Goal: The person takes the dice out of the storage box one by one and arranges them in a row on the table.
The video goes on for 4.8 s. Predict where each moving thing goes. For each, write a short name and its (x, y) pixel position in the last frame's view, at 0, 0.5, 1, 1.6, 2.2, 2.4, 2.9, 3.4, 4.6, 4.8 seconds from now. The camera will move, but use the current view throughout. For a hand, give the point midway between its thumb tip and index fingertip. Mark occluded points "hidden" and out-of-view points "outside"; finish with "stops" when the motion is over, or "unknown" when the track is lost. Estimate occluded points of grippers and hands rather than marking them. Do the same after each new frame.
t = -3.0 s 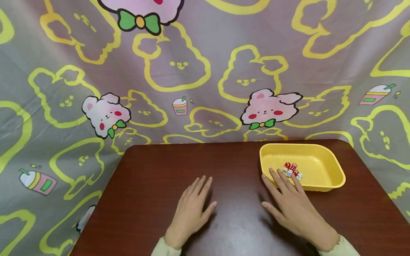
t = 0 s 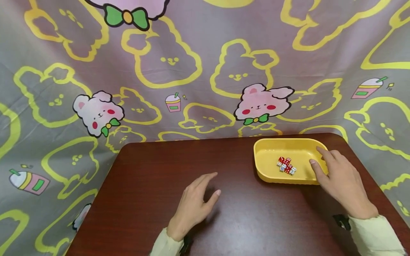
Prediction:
left hand: (219, 182) (222, 181) (225, 179) (227, 178) (229, 178) (232, 178) (235, 172) (247, 162) (280, 153) (281, 153)
right hand: (315, 155) (327, 154) (336, 153) (338, 157) (334, 158) stops

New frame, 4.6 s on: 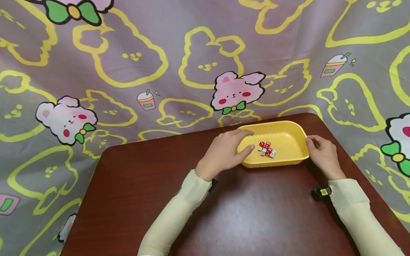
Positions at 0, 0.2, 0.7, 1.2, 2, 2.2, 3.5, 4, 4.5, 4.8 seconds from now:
left hand: (254, 141) (256, 140) (260, 139) (269, 137) stops
right hand: (308, 138) (307, 138) (308, 139) (307, 139) (307, 139) (307, 138) (304, 143) stops

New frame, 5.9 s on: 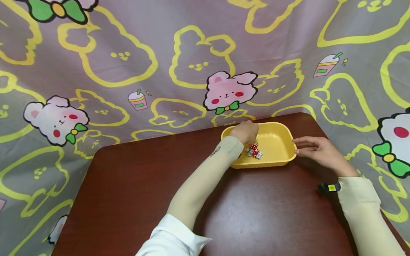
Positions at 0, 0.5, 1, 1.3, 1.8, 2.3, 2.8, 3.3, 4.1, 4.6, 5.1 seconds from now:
red die with white dots: hidden hidden hidden hidden hidden (237, 136) (217, 140) (212, 143) (203, 149) (200, 154) (199, 157)
left hand: (252, 139) (252, 140) (252, 139) (251, 136) (247, 139) (237, 142) (219, 144) (215, 147) (205, 154) (201, 159) (200, 162)

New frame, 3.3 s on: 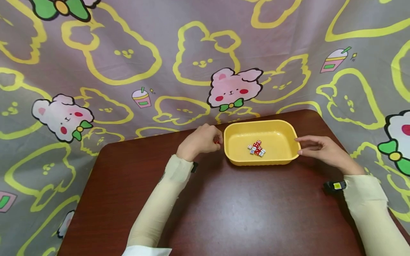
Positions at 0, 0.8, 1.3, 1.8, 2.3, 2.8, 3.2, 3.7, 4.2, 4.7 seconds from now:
red die with white dots: (217, 142) (207, 147) (204, 152) (202, 155) (201, 157) (200, 159) stops
left hand: (219, 145) (208, 152) (205, 157) (203, 160) (201, 162) (201, 164) (201, 165) (204, 162) (206, 160) (214, 148)

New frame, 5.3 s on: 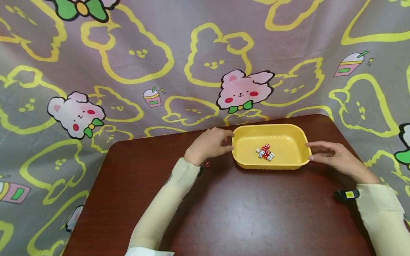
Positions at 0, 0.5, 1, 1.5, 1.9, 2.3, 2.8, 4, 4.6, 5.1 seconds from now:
left hand: (234, 144) (241, 142) (251, 138) (260, 135) (265, 136) (271, 136) (275, 138) (273, 141) (270, 146) (269, 143)

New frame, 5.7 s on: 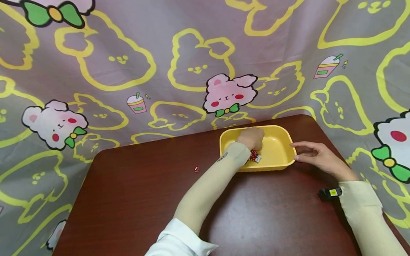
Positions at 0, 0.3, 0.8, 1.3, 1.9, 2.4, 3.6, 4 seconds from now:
left hand: (258, 143) (258, 142) (259, 140) (259, 140) (259, 140) (255, 141) (237, 142) (229, 144)

